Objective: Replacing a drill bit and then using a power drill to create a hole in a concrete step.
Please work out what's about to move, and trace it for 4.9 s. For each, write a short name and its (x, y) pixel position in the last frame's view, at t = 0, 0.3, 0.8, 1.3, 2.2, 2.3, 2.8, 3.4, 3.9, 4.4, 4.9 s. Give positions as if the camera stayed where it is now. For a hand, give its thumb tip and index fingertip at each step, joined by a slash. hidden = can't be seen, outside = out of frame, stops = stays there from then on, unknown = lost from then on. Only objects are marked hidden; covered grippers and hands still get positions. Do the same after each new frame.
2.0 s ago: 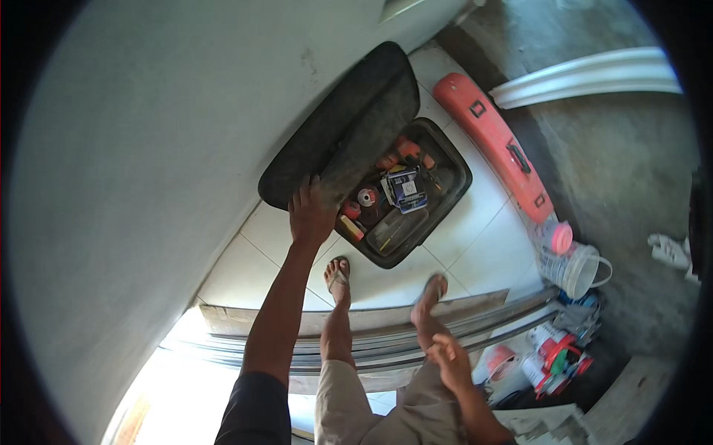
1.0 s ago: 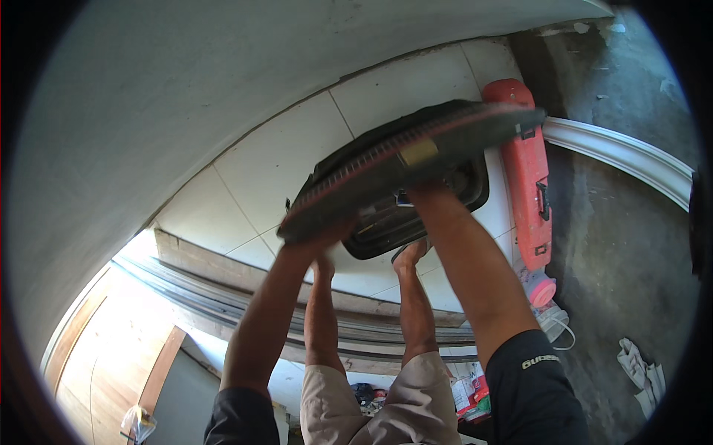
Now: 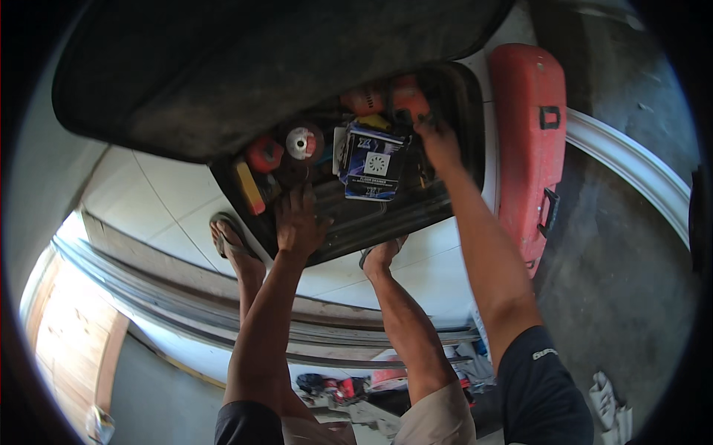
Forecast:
tan plastic tool container: (345, 218) (352, 222) (347, 222) (269, 284) (283, 282) stops
clear plastic lid: (345, 217) (352, 221) (344, 221) (262, 290) (273, 313) (273, 316) (290, 345) (303, 346) (297, 371) stops
orange corded power drill: (399, 102) (405, 115) (402, 108) (410, 116) (398, 178) stops
left hand: (329, 218)/(311, 184) (338, 222)/(319, 200) (328, 248)/(317, 221) (277, 304)/(276, 294) (301, 284)/(305, 293) (302, 282)/(307, 291) (295, 320)/(291, 294) (327, 301)/(312, 308) (313, 296)/(298, 298) (301, 288)/(292, 284) (289, 282)/(286, 284)
right hand: (417, 126)/(425, 126) (421, 127)/(417, 138) (423, 139)/(421, 140) (411, 128)/(406, 103) (317, 273)/(317, 267) (317, 275)/(317, 271) (339, 307)/(333, 302) (272, 278)/(269, 276) (293, 282)/(289, 280) (325, 292)/(321, 291) (332, 288)/(322, 281)

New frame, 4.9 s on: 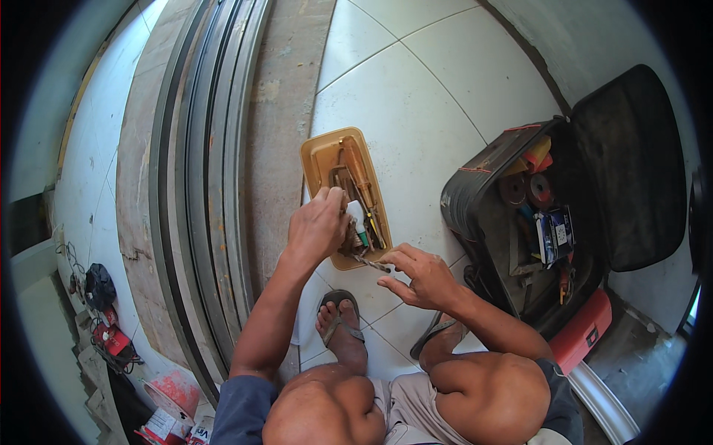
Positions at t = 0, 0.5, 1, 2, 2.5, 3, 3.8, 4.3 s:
long twist drill bit: (338, 184) (342, 240) (360, 243) (283, 210) (297, 192) stops
orange corded power drill: (566, 273) (566, 273) (566, 273) (575, 265) (651, 271) (304, 323) (310, 303) (306, 303)
yellow-handled chuck key: (562, 297) (562, 297) (562, 297) (562, 297) hidden hidden (431, 274) (423, 270)
left hand: (342, 210)/(337, 206) (308, 229)/(307, 216) (346, 238)/(345, 219) (294, 218)/(285, 206) (372, 242)/(370, 211) (239, 301)/(290, 280) (278, 301)/(306, 254) (277, 302)/(301, 252)
right hand: (384, 281)/(388, 263) (387, 276)/(385, 256) (385, 276)/(380, 270) (580, 269)/(572, 269) (617, 345)/(642, 327) (379, 350)/(370, 303) (426, 285)/(416, 269) (440, 261)/(420, 261)

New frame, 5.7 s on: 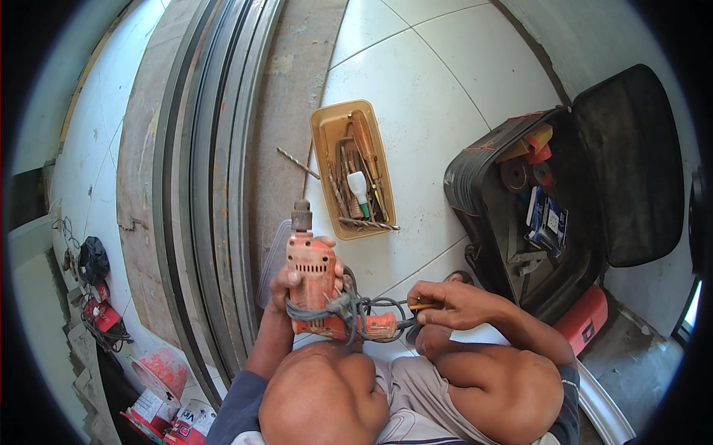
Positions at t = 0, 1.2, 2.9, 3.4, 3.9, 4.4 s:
orange corded power drill: (316, 284) (313, 270) (346, 275) (306, 271) (282, 264) (322, 273)
left hand: (295, 276)/(331, 241) (290, 269)/(300, 217) (355, 294)/(352, 240) (268, 253)/(296, 218) (235, 252)/(274, 205) (278, 250)/(322, 219)
right hand: (422, 320)/(419, 306) (372, 277)/(370, 249) (404, 271)/(416, 251) (438, 233)/(440, 226) (445, 221)/(440, 233) (417, 250)/(401, 235)

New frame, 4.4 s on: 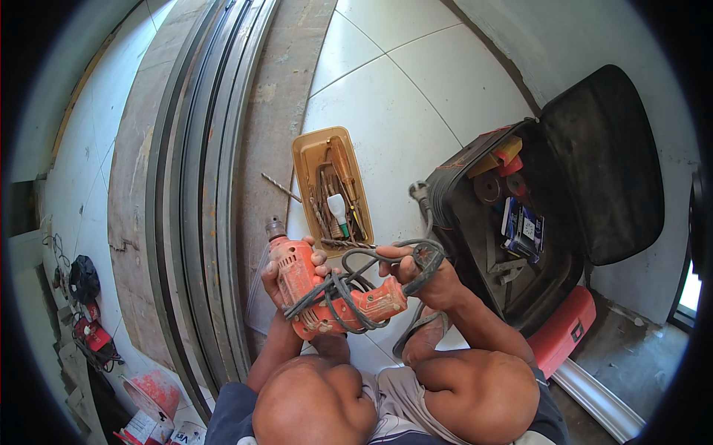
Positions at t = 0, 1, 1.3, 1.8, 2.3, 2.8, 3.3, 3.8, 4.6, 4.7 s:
orange corded power drill: (310, 287) (297, 283) (288, 282) (315, 286) (315, 288) (312, 284) (305, 285) (290, 276) (286, 259) (255, 255)
left hand: (269, 266)/(309, 237) (259, 252)/(306, 239) (246, 255)/(289, 235) (278, 252)/(323, 243) (279, 257)/(322, 243) (273, 252)/(318, 239) (264, 256)/(308, 238) (239, 262)/(279, 225) (209, 271)/(258, 203) (212, 280)/(232, 203)
right hand: (397, 261)/(382, 249) (408, 238)/(414, 212) (403, 294)/(405, 292) (415, 278)/(390, 264) (370, 310)/(358, 294) (413, 255)/(401, 245) (386, 307)/(382, 286) (395, 289)/(394, 239) (363, 358)/(372, 346) (429, 336)/(426, 331)

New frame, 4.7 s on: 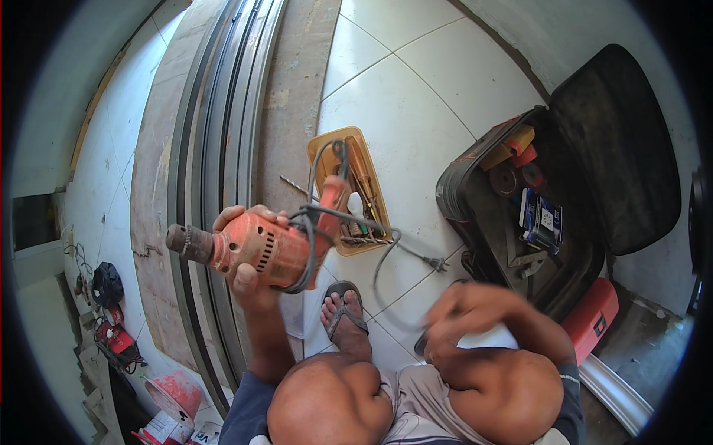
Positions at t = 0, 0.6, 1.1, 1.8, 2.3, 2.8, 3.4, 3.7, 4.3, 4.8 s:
orange corded power drill: (271, 251) (315, 290) (322, 284) (328, 270) (293, 275) (284, 252) (222, 262) (273, 292) (249, 283) (273, 293)
left hand: (228, 275)/(248, 203) (248, 238)/(316, 220) (248, 240)/(312, 216) (243, 239)/(301, 203) (229, 228)/(283, 205) (206, 257)/(250, 206) (191, 281)/(199, 226) (247, 311)/(282, 268) (191, 259)/(238, 226) (227, 271)/(277, 252)
right hand: (445, 331)/(444, 327) (376, 263)/(380, 189) (372, 302)/(367, 278) (363, 311)/(348, 290) (448, 180)/(465, 175) (419, 288)/(417, 298) (469, 321)/(480, 323) (631, 245)/(620, 265) (477, 248)/(472, 203) (442, 310)/(439, 301)

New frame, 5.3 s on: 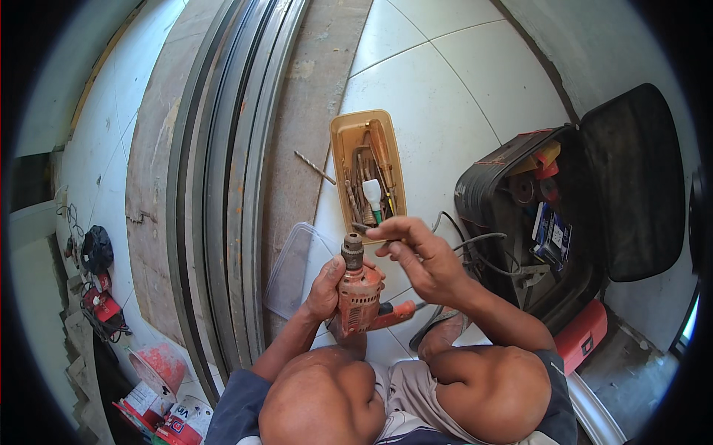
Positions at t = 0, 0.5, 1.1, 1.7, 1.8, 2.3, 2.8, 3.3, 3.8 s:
long twist drill bit: (315, 167) (315, 167) (303, 194) (349, 233) (353, 233) (362, 222) stops
orange corded power drill: (361, 295) (346, 296) (338, 292) (352, 290) (354, 291) stops
yellow-handled chuck key: (363, 228) (349, 192) (295, 174) hidden hidden hidden hidden hidden hidden
left hand: (333, 254)/(370, 264) (333, 280)/(357, 273) (343, 287)/(342, 269) (346, 277)/(345, 248) (357, 281)/(345, 246) (358, 266)/(362, 251) (353, 255)/(360, 246) (346, 268)/(361, 257) (359, 274)/(361, 250)
right hand: (399, 246)/(386, 227) (350, 212)/(353, 203) (306, 180)/(308, 182) (354, 260)/(352, 250) (355, 264)/(351, 252) (354, 257)/(366, 248) (354, 254)/(370, 242) (355, 263)/(358, 247) (353, 259)/(363, 245)

